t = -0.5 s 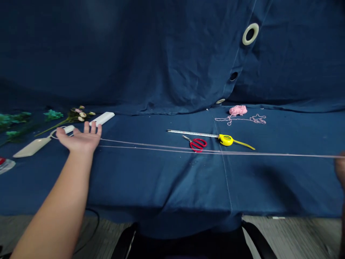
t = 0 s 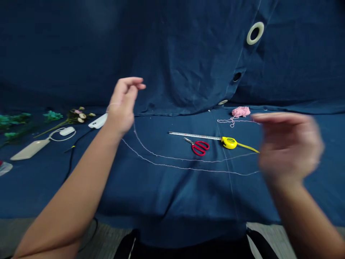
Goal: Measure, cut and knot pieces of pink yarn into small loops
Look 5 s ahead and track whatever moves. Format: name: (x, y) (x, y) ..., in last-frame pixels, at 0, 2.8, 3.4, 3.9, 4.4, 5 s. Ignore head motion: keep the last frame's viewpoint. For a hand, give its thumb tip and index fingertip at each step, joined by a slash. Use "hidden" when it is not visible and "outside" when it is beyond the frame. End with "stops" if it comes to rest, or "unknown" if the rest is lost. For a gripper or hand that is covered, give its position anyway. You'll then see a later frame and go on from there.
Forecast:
long loop of pink yarn: (189, 164) (200, 116) (184, 104) (184, 106) (180, 105) (181, 135)
left hand: (127, 86)/(137, 83) (183, 106)/(216, 91) (153, 89)/(168, 96) (144, 87)/(157, 82) (153, 88)/(143, 63) (149, 125)/(154, 110)

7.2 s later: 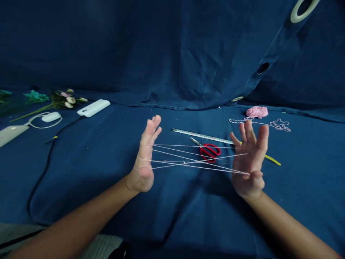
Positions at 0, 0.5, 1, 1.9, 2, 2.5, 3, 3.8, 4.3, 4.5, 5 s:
long loop of pink yarn: (191, 161) (191, 160) (193, 158) (192, 155) (191, 155) (189, 156) (191, 156) (194, 167) (203, 163) (199, 163) (203, 166)
right hand: (256, 173)/(264, 127) (247, 171)/(255, 128) (247, 169)/(256, 129) (224, 154)/(244, 128) (223, 155)/(242, 129) (216, 161)/(234, 135) (218, 159)/(240, 131) (235, 179)/(286, 140) (282, 193)/(298, 127) (276, 189)/(293, 129) (273, 199)/(306, 144)

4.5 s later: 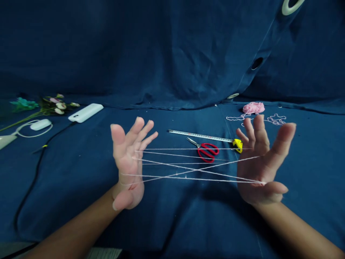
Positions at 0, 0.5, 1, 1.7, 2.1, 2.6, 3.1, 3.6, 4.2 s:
long loop of pink yarn: (193, 168) (198, 172) (193, 165) (191, 165) (191, 166) (187, 169) (184, 164) (186, 162) (186, 161)
left hand: (107, 224)/(120, 130) (93, 241)/(115, 123) (102, 201)/(125, 115) (91, 211)/(126, 120) (103, 207)/(129, 120) (102, 215)/(128, 123) (97, 157)/(132, 110) (109, 140)/(141, 113) (115, 128)/(144, 115)
right hand: (278, 192)/(292, 125) (276, 202)/(308, 142) (261, 182)/(277, 131) (259, 175)/(270, 126) (267, 179)/(276, 124) (282, 199)/(288, 127) (251, 175)/(259, 130) (246, 180)/(255, 133) (239, 179)/(244, 135)

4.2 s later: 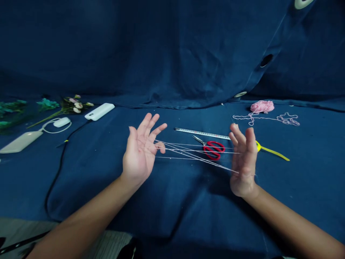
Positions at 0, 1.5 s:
long loop of pink yarn: (193, 155) (200, 154)
left hand: (129, 124)/(154, 113) (170, 152)/(153, 120)
right hand: (244, 172)/(249, 131) (253, 144)/(264, 119)

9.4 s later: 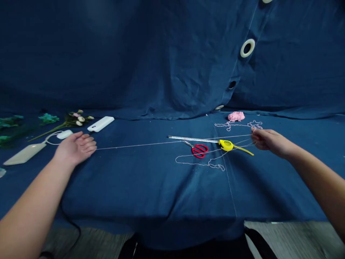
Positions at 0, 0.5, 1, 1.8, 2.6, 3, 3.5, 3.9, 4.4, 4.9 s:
long loop of pink yarn: (201, 151) (195, 155) (191, 152) (181, 156) stops
right hand: (250, 129)/(258, 138) (329, 119)/(334, 135) (260, 125)/(254, 137) (186, 164)/(180, 162) (186, 161)/(187, 165) (191, 153)/(192, 157) (201, 145)/(193, 146) (201, 144)/(193, 145) (203, 143)/(204, 149) (191, 160)/(187, 156)

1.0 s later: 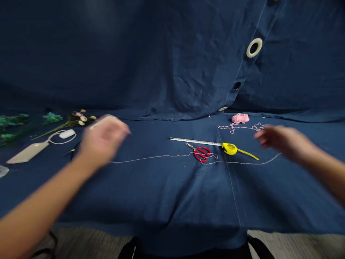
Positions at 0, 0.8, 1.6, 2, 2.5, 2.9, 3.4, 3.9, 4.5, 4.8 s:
long loop of pink yarn: (193, 156) (183, 159) (182, 160) (184, 158) (185, 159) (184, 160) (184, 158) stops
left hand: (151, 137)/(150, 140) (187, 187)/(179, 185) (191, 184)/(182, 185) (189, 161)/(189, 166) (191, 174)/(187, 179) (193, 178)/(196, 178) (191, 161)/(190, 165) (191, 160)/(191, 164) (188, 157)/(189, 165) (186, 155)/(190, 159)
right hand: (266, 130)/(260, 142) (188, 169)/(182, 166) (188, 165)/(189, 170) (194, 157)/(194, 161) (203, 149)/(196, 149) (203, 148)/(195, 148) (205, 147)/(206, 153) (193, 165)/(188, 160) (196, 156)/(196, 158) (193, 159)/(192, 160)

